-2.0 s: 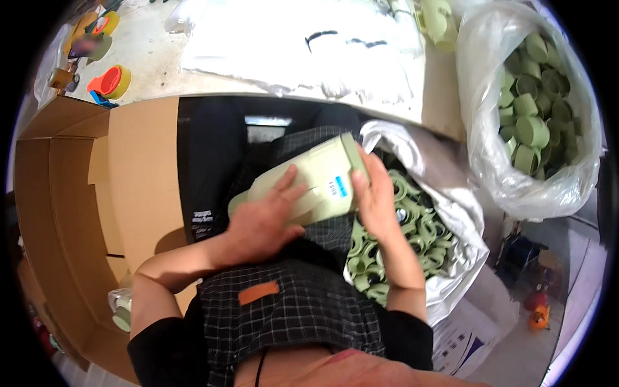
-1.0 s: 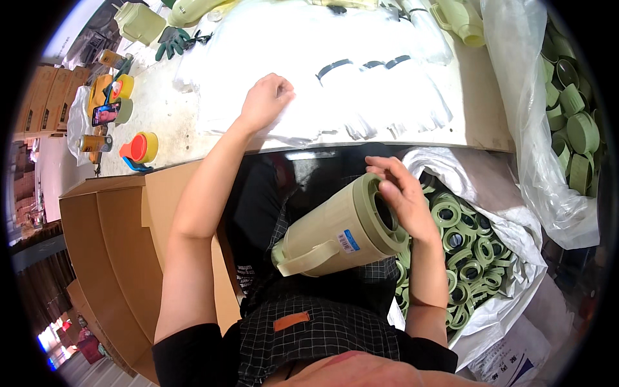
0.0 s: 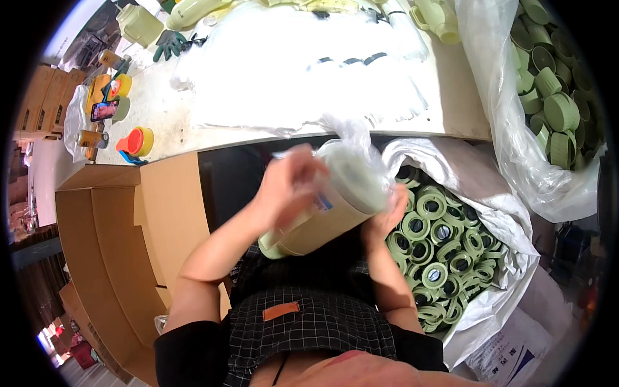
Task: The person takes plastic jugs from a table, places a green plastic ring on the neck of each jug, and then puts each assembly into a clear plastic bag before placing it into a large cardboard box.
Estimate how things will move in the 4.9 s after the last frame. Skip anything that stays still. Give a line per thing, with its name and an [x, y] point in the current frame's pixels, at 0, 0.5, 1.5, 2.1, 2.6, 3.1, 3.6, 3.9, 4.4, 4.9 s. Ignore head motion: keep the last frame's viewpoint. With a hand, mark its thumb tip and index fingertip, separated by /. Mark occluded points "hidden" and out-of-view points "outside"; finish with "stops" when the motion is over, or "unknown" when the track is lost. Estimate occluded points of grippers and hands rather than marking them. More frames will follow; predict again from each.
pale green plastic jug: [314, 215] [209, 194] [184, 322] hidden hidden hidden hidden hidden hidden hidden
pale green plastic jug: hidden outside outside outside [296, 206] [294, 216] [286, 230] [274, 207] [224, 174] [328, 204]
green ribbed cup cap: hidden hidden hidden hidden [569, 100] [553, 136] [354, 255] [361, 240] [294, 243] [291, 247]
green plastic ring: [356, 181] [185, 129] hidden hidden hidden hidden hidden hidden hidden hidden
clear plastic bag: [348, 169] [208, 179] [182, 317] hidden hidden hidden hidden hidden hidden hidden
left hand: [315, 186]/[315, 170] [197, 248]/[170, 236] [154, 293]/[147, 281] [194, 219]/[193, 208] [238, 188]/[237, 168] [239, 215]/[246, 205] [228, 207]/[239, 197] [204, 195]/[208, 182] [166, 131]/[191, 135] [316, 185]/[311, 155]
right hand: [387, 189]/[382, 187] [258, 279]/[244, 246] [260, 214]/[253, 201] outside [316, 201]/[309, 181] [540, 136]/[558, 134] [380, 239]/[376, 186] [411, 231]/[394, 173] [366, 370]/[332, 352] [338, 354]/[324, 340]

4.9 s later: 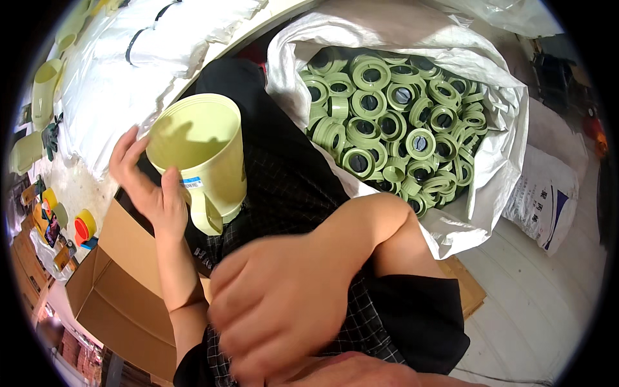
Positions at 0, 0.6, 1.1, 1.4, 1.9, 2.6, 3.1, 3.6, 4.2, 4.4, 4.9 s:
pale green plastic jug: [203, 163] [206, 162] [202, 171] [197, 182] [183, 224] [194, 214] [197, 186] [175, 188] [187, 193] [187, 193] [184, 186]
green ribbed cup cap: [228, 216] [217, 230] [214, 235] [207, 243] [199, 247] [187, 253] [179, 244] [169, 234] [179, 243] [179, 243] [182, 318]
green plastic ring: hidden [358, 133] [359, 103] [294, 128] [205, 169] [210, 157] [224, 145] [201, 138] [203, 141] [203, 141] [176, 139]
clear plastic bag: hidden hidden hidden hidden hidden hidden hidden [115, 97] [185, 80] [219, 73] [212, 139]
left hand: [175, 156]/[151, 135] [179, 202]/[170, 178] [172, 208]/[173, 181] [177, 213]/[178, 189] [193, 214]/[190, 191] [233, 222]/[202, 190] [130, 199]/[122, 183] [126, 92]/[129, 95] [158, 106]/[168, 125] [158, 121]/[158, 127] [205, 223]/[181, 213]
right hand: [262, 348]/[246, 333] [359, 151]/[355, 135] [353, 92]/[346, 88] [295, 144]/[303, 113] [251, 212]/[218, 160] [227, 174]/[222, 117] [227, 134]/[216, 91] [198, 106]/[186, 93] [208, 96]/[211, 83] [289, 29]/[294, 28] [264, 198]/[253, 170]

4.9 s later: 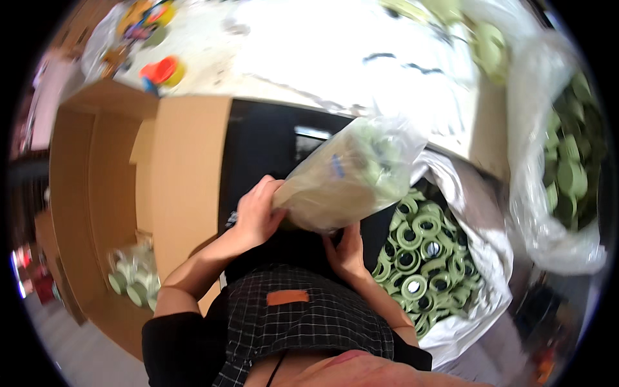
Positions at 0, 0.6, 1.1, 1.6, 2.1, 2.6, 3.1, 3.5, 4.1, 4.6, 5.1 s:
pale green plastic jug: [339, 181] [121, 237] [143, 254] stops
pale green plastic jug: hidden outside outside outside [307, 8] [277, 61] [248, 58] [248, 41] [348, 157] [386, 210] [375, 184]
green ribbed cup cap: [179, 245] [116, 261] [143, 260] stops
green ribbed cup cap: hidden hidden hidden hidden [569, 182] [569, 182] [569, 182] [567, 193] [422, 178] [337, 245] [316, 235]
clear plastic bag: [353, 169] [142, 217] [172, 259] hidden hidden hidden hidden hidden hidden hidden hidden
left hand: [289, 208]/[291, 184] [121, 233]/[126, 226] [167, 250]/[164, 245] [156, 137]/[149, 120] [294, 71]/[310, 45] [261, 69]/[231, 36] [327, 72]/[335, 34] [250, 58]/[245, 55] [255, 137]/[260, 124] [374, 174]/[376, 147] [336, 199]/[333, 163]
right hand: [328, 235]/[342, 212] [283, 241]/[274, 206] [307, 196]/[306, 170] outside [404, 61]/[423, 38] [549, 188]/[561, 202] [543, 172]/[553, 186] [562, 184]/[570, 203] [422, 189]/[425, 159] [402, 233]/[412, 231] [431, 225]/[429, 234]

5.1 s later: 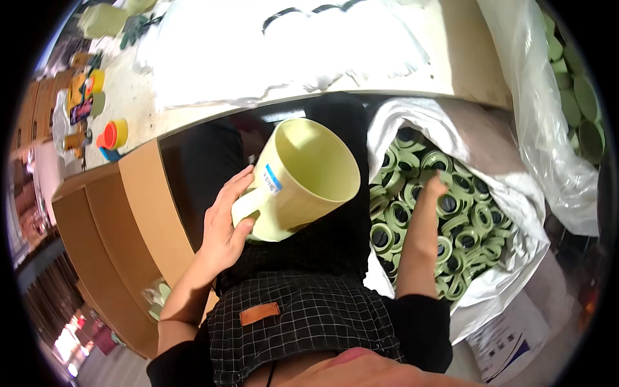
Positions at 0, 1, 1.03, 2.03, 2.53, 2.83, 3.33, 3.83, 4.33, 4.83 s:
pale green plastic jug: [298, 181] [252, 235] [253, 235] [261, 232] [261, 232] [261, 232] [224, 180] [136, 246] [151, 275] [151, 275]
green ribbed cup cap: [253, 258] [228, 243] [229, 243] [236, 235] [236, 235] [239, 234] [243, 234] [184, 289] [156, 283] [156, 283]
green plastic ring: [436, 169] [321, 196] [323, 195] [333, 193] [333, 193] [333, 193] [228, 134] hidden hidden hidden
clear plastic bag: hidden hidden hidden [227, 39] [360, 125] [279, 126] [211, 151] [130, 245] [149, 272] [149, 272]
left hand: [256, 217]/[250, 174] [279, 257]/[267, 219] [277, 256]/[266, 217] [286, 117]/[291, 123] [302, 194]/[296, 183] [260, 192]/[247, 190] [219, 213]/[192, 197] [165, 261]/[156, 261] [181, 259]/[186, 257] [137, 224]/[122, 214]
right hand: [441, 169]/[442, 178] [328, 231]/[326, 183] [334, 228]/[329, 179] [317, 79]/[334, 50] [423, 168]/[421, 159] [387, 139]/[380, 137] [295, 195]/[289, 180] [220, 307]/[176, 285] [257, 206]/[245, 187] outside

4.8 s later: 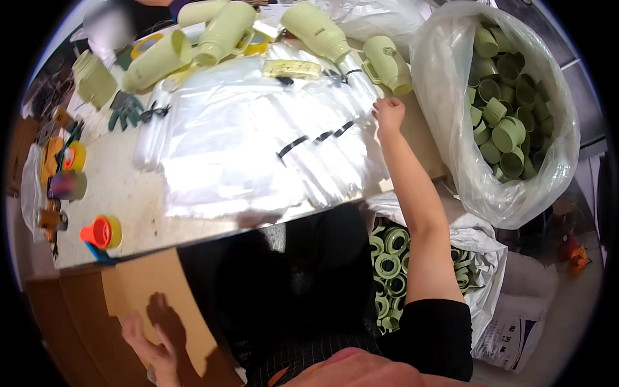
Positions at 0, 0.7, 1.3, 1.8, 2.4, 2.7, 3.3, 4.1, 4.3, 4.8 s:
pale green plastic jug: [387, 64] [336, 121] [299, 284] [312, 278] [289, 278] [288, 271] [299, 281] [323, 311] [325, 314] [330, 311]
green ribbed cup cap: [508, 134] [508, 134] [509, 130] [374, 253] [343, 284] [326, 305] [292, 338] hidden hidden hidden
green plastic ring: hidden hidden hidden hidden hidden [388, 297] [347, 282] [362, 284] [363, 292] [372, 290]
left hand: [150, 330]/[134, 318] [234, 248]/[211, 218] [253, 300]/[258, 294] [244, 287]/[255, 278] [225, 307]/[233, 291] [240, 310]/[218, 257] [279, 298]/[267, 277] [294, 316]/[299, 300] [300, 323]/[300, 306] [312, 340]/[311, 323]
right hand: [378, 99]/[387, 97] [391, 144]/[387, 160] [498, 137]/[517, 125] [413, 237]/[384, 219] [361, 275]/[337, 264] [341, 287]/[316, 289] [346, 283]/[360, 283] [369, 326]/[360, 290] [372, 329]/[362, 293] [397, 224]/[365, 234]

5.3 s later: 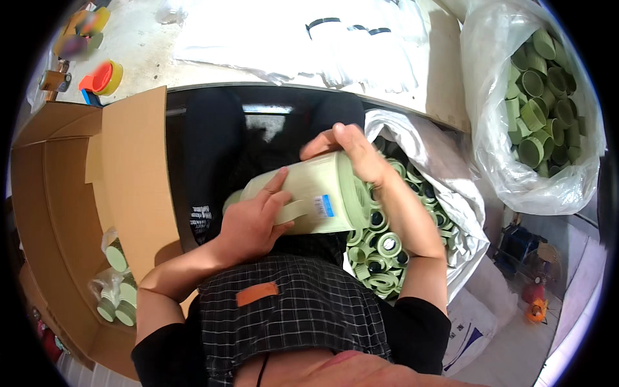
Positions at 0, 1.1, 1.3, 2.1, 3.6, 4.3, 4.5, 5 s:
pale green plastic jug: [298, 196] [302, 163] [299, 162] [308, 161] [308, 161] hidden hidden hidden
pale green plastic jug: outside outside outside outside hidden outside outside [199, 41]
green ribbed cup cap: [233, 204] [247, 194] [244, 196] [257, 201] [257, 201] hidden hidden hidden
green plastic ring: [354, 191] [358, 140] [350, 137] [349, 134] hidden hidden hidden hidden
clear plastic bag: hidden [261, 28] [261, 20] [350, 98] [130, 186] hidden hidden hidden
left hand: [278, 226]/[284, 198] [272, 32]/[267, 34] [272, 19]/[270, 26] [316, 81]/[310, 81] [109, 211]/[105, 216] outside outside [160, 74]/[155, 62]
right hand: [386, 100]/[346, 114] [339, 115]/[329, 102] [332, 101]/[327, 94] [392, 115]/[392, 115] [255, 190]/[248, 176] [228, 145]/[223, 131] [236, 124]/[234, 109] [482, 96]/[503, 98]

